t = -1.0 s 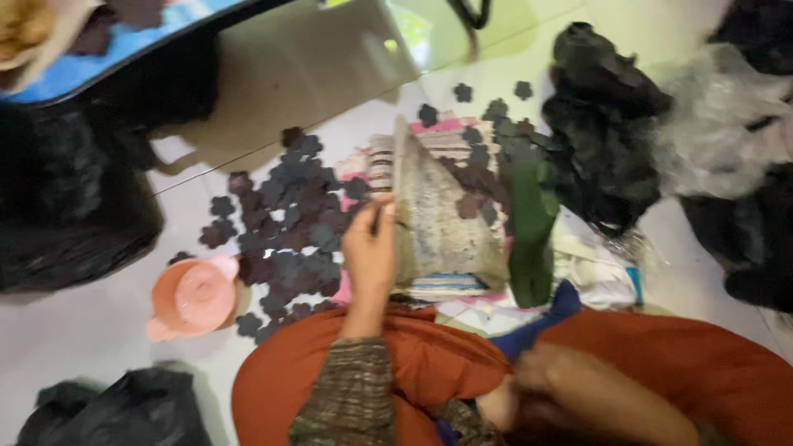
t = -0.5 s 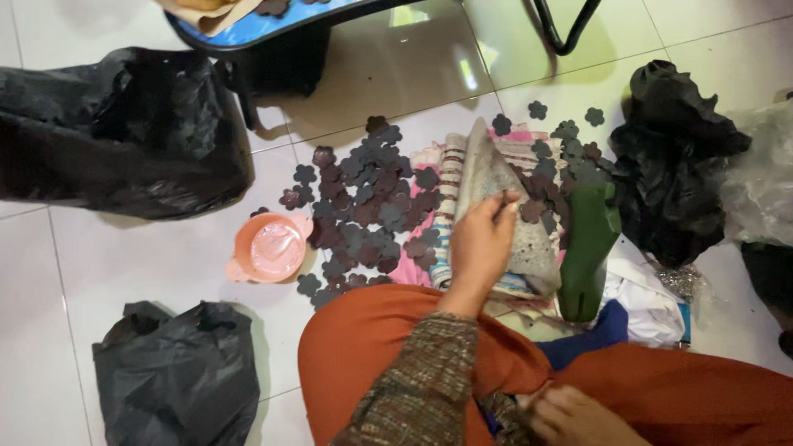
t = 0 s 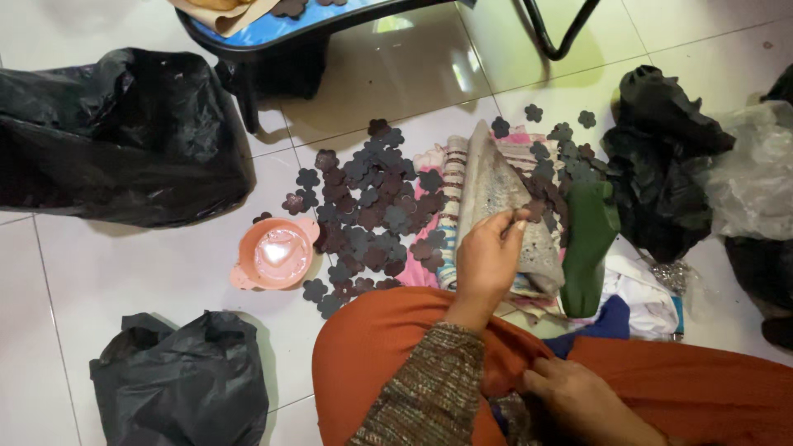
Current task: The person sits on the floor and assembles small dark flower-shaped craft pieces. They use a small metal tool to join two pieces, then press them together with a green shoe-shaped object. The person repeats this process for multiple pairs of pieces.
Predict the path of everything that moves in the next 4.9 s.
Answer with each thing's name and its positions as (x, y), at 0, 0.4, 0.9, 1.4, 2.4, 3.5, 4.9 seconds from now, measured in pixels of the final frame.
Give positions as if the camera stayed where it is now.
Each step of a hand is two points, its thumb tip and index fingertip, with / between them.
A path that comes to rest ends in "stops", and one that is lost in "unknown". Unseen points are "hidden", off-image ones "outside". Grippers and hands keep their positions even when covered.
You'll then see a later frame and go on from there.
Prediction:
small metal punch tool: (509, 224) (550, 225) (527, 210) (529, 206) (441, 190) (447, 230) (461, 235)
left hand: (523, 224)/(524, 212) (559, 227)/(563, 207) (529, 214)/(531, 191) (535, 211)/(532, 190) (452, 192)/(450, 177) (449, 235)/(450, 225) (467, 242)/(471, 233)
right hand: (536, 402)/(531, 393) (461, 255)/(456, 235) (403, 201)/(406, 184) (399, 234)/(398, 213) (393, 284)/(391, 271) (474, 242)/(465, 237) (576, 238)/(642, 229)

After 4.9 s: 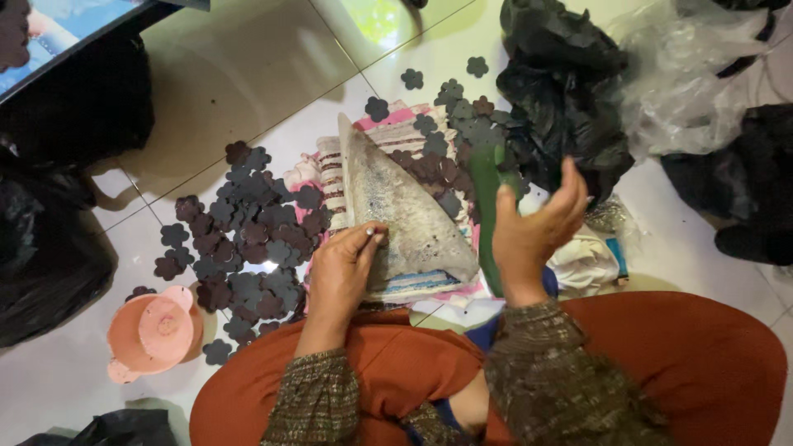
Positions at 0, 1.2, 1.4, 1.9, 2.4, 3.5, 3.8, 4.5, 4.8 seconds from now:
small metal punch tool: (370, 232) hidden hidden hidden hidden (383, 228) (391, 231) (159, 241) (182, 234)
green shoe-shaped last: (493, 211) (443, 235) (444, 229) (438, 235) (428, 234) (502, 232) stops
dark flower-shaped piece: (379, 239) hidden hidden hidden hidden (412, 225) (417, 234) hidden hidden
white cloth: (585, 260) (516, 221) (522, 225) stops
left hand: (378, 237)/(381, 225) (388, 227)/(382, 223) (388, 227)/(387, 219) (394, 224)/(390, 218) (391, 226)/(388, 218) (395, 233)/(399, 218) (381, 220)/(379, 217) (154, 236)/(151, 222) (176, 226)/(173, 213)
right hand: (500, 193)/(563, 166) (440, 290)/(457, 227) (460, 289)/(468, 235) (445, 283)/(470, 224) (429, 281)/(451, 232) (426, 234)/(428, 204) (430, 233)/(431, 212) (409, 196)/(403, 179) (330, 242)/(335, 224)

